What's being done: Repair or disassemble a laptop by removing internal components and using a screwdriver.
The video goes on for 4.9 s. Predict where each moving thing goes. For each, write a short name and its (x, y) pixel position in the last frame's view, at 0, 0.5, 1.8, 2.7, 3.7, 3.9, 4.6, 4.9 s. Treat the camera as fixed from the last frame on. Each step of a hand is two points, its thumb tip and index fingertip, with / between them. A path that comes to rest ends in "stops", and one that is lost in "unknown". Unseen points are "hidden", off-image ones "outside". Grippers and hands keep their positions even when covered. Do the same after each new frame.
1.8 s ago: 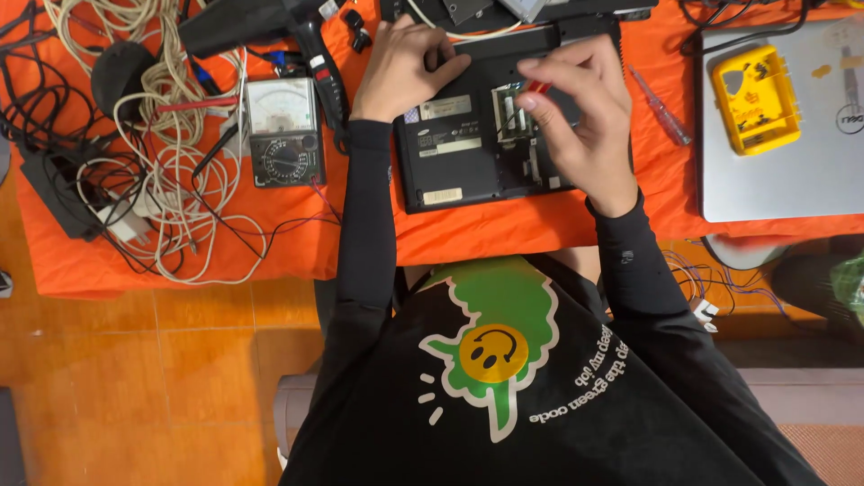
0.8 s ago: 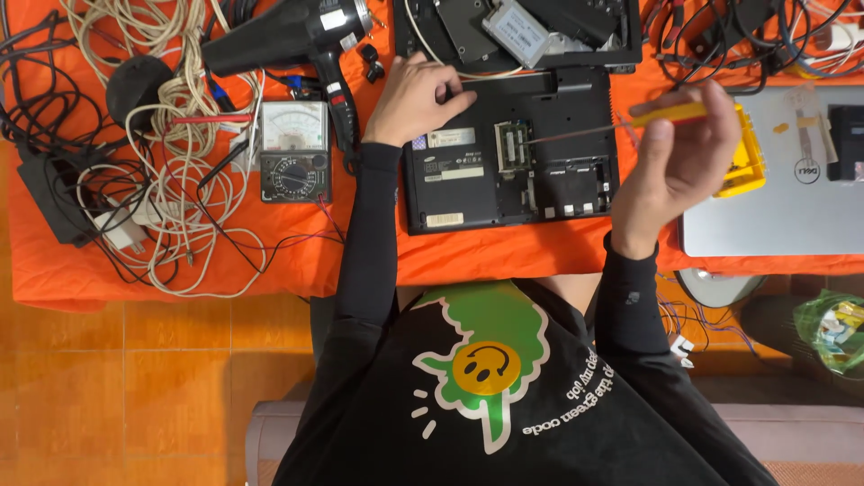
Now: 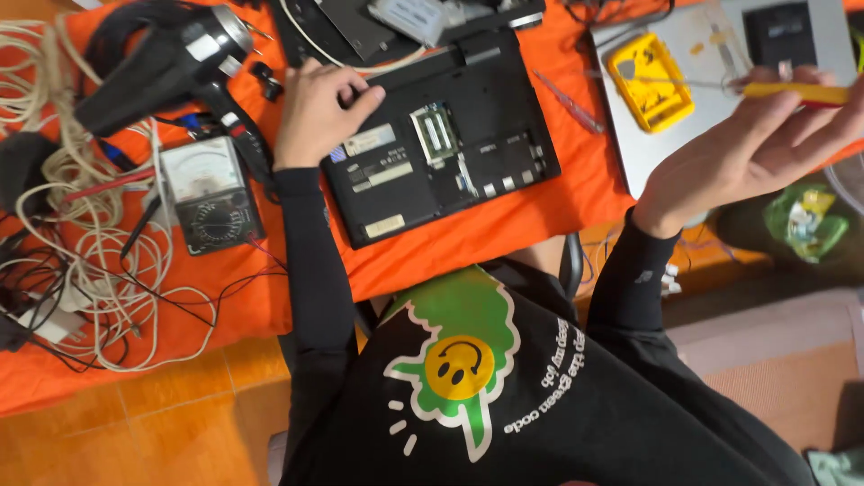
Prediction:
yellow and red screwdriver: (740, 88) (811, 127) (769, 138) (777, 134) hidden hidden (570, 99) (570, 99)
black Samsung laptop: (435, 138) (437, 134) (438, 116) (439, 115) (419, 131) (419, 131) (421, 130) (416, 135)
left hand: (381, 97)/(363, 98) (380, 91)/(360, 94) (350, 187)/(321, 160) (351, 178)/(331, 153) (342, 184)/(320, 159) (338, 181)/(312, 157) (315, 178)/(298, 147) (310, 198)/(286, 161)
right hand: (783, 98)/outside (854, 153)/outside (805, 162)/(862, 167) (828, 157)/outside (554, 106)/(560, 88) (552, 101)/(559, 87) (478, 41)/(469, 25) (481, 45)/(470, 30)

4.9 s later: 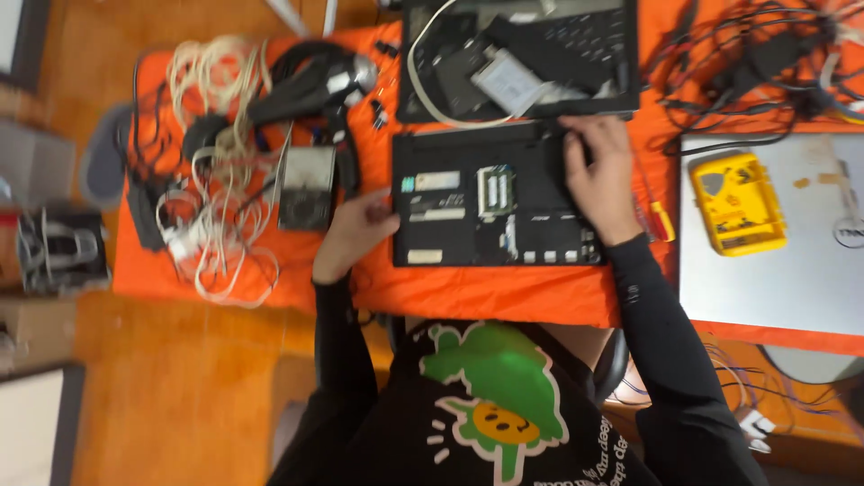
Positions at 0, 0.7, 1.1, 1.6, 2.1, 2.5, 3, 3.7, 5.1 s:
silver optical drive: hidden (394, 212) (393, 221) (396, 224) (401, 221) (391, 224) (400, 220) (404, 235) (340, 223)
black Samsung laptop: (497, 194) (506, 197) (502, 196) (494, 194) (487, 197) (495, 196) (501, 190) (495, 203) (517, 205)
left hand: (396, 220)/(390, 187) (399, 226)/(391, 192) (395, 224)/(377, 180) (397, 232)/(377, 191) (396, 228)/(379, 184) (396, 266)/(366, 184) (395, 264)/(391, 179) (406, 279)/(398, 193) (342, 281)/(323, 188)
right hand: (573, 135)/(566, 121) (570, 136)/(566, 121) (569, 136)/(564, 122) (547, 151)/(552, 116) (560, 153)/(558, 123) (566, 153)/(559, 122) (570, 144)/(563, 108) (486, 191)/(486, 143) (497, 212)/(499, 170)

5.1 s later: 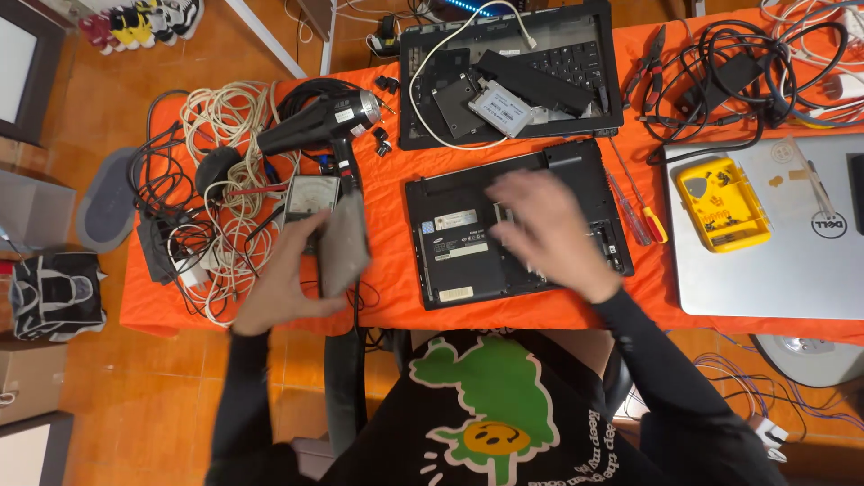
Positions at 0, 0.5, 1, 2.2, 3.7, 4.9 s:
silver optical drive: (343, 246) (443, 81) (470, 105) (514, 118) (514, 125) (509, 145)
black Samsung laptop: (516, 224) (516, 221) (498, 209) stops
left hand: (345, 302)/(325, 213) (395, 112)/(464, 72) (420, 129)/(485, 111) (463, 138)/(513, 129) (473, 150)/(485, 133) (454, 156)/(467, 135)
right hand: (494, 231)/(495, 191) (599, 214)/(603, 188) (530, 132)/(528, 106) (562, 138)/(549, 121) (554, 150)/(546, 135) (581, 144)/(550, 138)

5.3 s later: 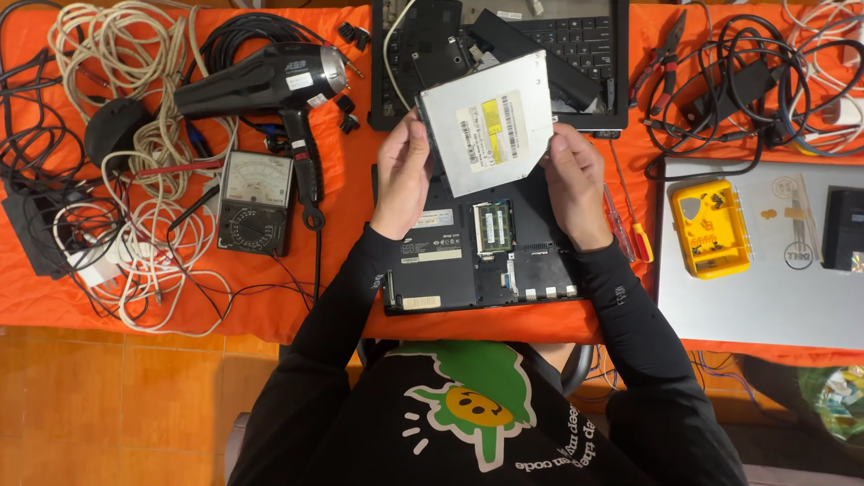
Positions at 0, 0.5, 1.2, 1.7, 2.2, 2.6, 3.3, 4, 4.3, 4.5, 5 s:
silver optical drive: (486, 126) (500, 135) (502, 138) (499, 140) (498, 147) (518, 115) (495, 111) (493, 108) (497, 110) (501, 112) (490, 149)
left hand: (415, 129)/(436, 102) (434, 142)/(455, 120) (449, 145)/(455, 115) (452, 139)/(459, 112) (455, 137)/(461, 112) (472, 171)/(475, 131) (446, 151)/(450, 121) (442, 154)/(441, 120) (446, 158)/(441, 120) (450, 161)/(442, 120) (439, 149)/(450, 132)
right hand: (560, 139)/(532, 129) (554, 145)/(531, 133) (534, 155)/(526, 132) (534, 156)/(526, 133) (537, 150)/(519, 132) (557, 141)/(541, 112) (558, 143)/(534, 120) (541, 157)/(530, 126) (545, 155)/(534, 125) (541, 157)/(537, 121) (529, 166)/(528, 134)

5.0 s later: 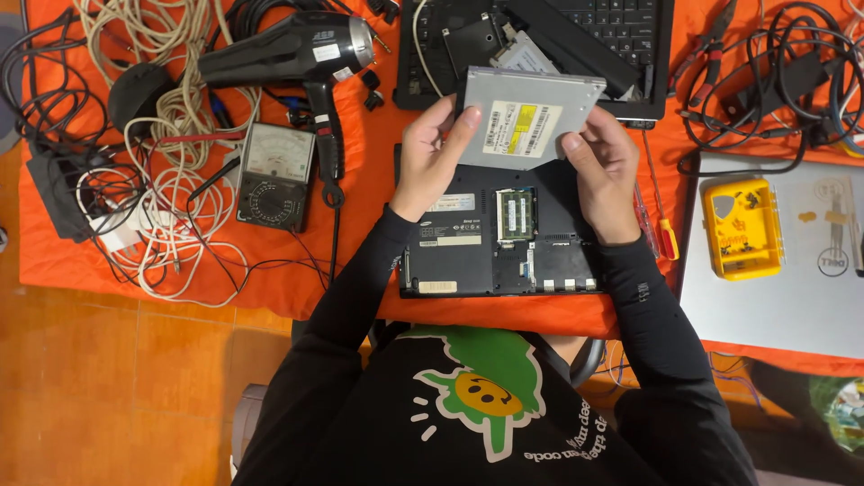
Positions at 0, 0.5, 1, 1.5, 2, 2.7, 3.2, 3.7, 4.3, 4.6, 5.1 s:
yellow and red screwdriver: (660, 209) (660, 209) (660, 209) (660, 209) (660, 209) (660, 209) (660, 209) (660, 209) (778, 183) (828, 73) (830, 114)
silver optical drive: (527, 119) (530, 123) (516, 125) (527, 120) (531, 118) (524, 112) (504, 120) (507, 79) (492, 68) (491, 60) (468, 60)
left hand: (472, 117)/(484, 99) (476, 120)/(485, 106) (466, 116)/(481, 107) (453, 116)/(480, 93) (460, 119)/(483, 90) (445, 115)/(476, 84) (508, 188)/(532, 93) (460, 89)/(502, 61) (508, 111)/(513, 72) (508, 111)/(508, 69) (493, 107)/(495, 72)
right hand: (567, 139)/(569, 104) (569, 142)/(574, 106) (560, 141)/(560, 118) (571, 136)/(564, 112) (575, 132)/(568, 108) (573, 130)/(564, 108) (562, 149)/(536, 134) (703, 232)/(723, 211) (778, 185)/(791, 184) outside outside

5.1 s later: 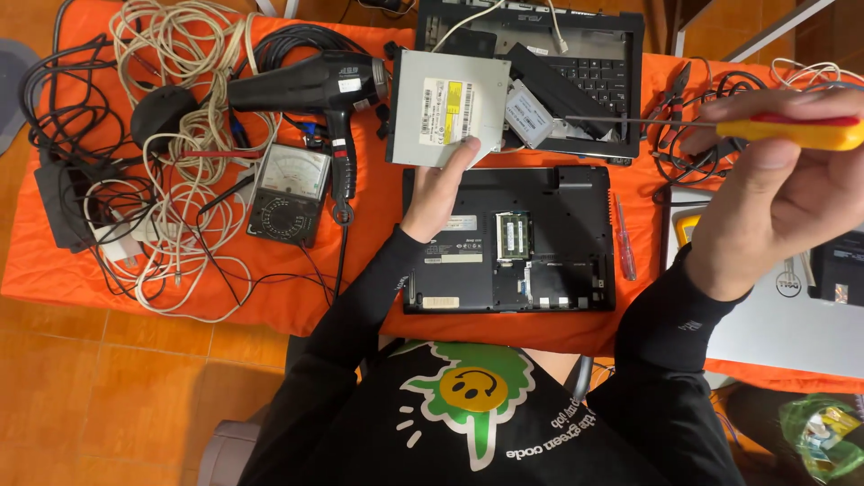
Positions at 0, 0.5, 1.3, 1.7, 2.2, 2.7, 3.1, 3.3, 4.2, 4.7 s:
yellow and red screwdriver: (709, 126) (675, 97) (618, 107) (617, 108) (610, 110) (590, 120) (590, 115) (580, 120) (597, 111) (600, 107)
silver optical drive: (448, 109) (440, 110) (447, 110) (449, 110) (452, 113) (454, 114) (459, 119) stops
left hand: (470, 148)/(471, 121) (463, 147)/(459, 120) (473, 151)/(466, 122) (476, 152)/(471, 123) (477, 154)/(469, 123) (477, 153)/(474, 128) (485, 159)/(487, 140) (483, 157)/(485, 142) (488, 160)/(483, 135) (490, 164)/(483, 135)
right hand: (740, 104)/(757, 68) (706, 104)/(714, 88) (621, 107)/(628, 96) (619, 102)/(624, 92) (597, 105)/(617, 84) (584, 122)/(598, 100) (571, 111)/(620, 86) (565, 126)/(610, 103) (611, 100)/(627, 62) (601, 99)/(624, 55)

